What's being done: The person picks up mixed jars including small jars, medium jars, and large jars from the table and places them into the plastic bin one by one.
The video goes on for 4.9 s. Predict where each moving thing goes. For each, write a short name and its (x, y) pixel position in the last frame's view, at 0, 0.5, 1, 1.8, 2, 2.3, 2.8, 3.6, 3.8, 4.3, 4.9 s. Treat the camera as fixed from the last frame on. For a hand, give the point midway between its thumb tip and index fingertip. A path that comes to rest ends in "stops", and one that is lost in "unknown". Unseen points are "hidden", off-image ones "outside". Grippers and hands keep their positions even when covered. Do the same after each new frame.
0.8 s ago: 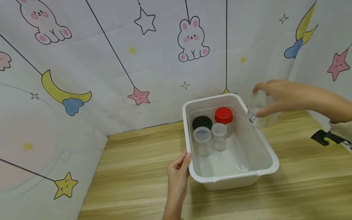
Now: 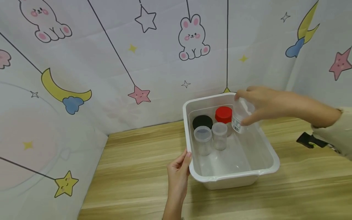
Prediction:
clear plastic jar with white label: (244, 117) (234, 122) (229, 127) (224, 134) (224, 135) (223, 136) (223, 140) (219, 143) (218, 144) (215, 147) (212, 150)
right hand: (233, 114) (223, 120) (218, 125) (217, 134) (216, 134) (215, 136) (213, 140) (210, 145) (209, 146) (208, 149) (205, 153)

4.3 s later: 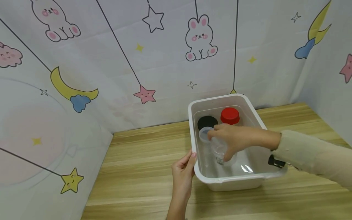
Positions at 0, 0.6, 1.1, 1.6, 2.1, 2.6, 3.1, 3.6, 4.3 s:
clear plastic jar with white label: (221, 149) (218, 152) (215, 156) (214, 160) (213, 162) (214, 163) stops
right hand: (214, 151) (211, 155) (208, 159) (207, 162) (205, 163) (207, 166) (210, 169) stops

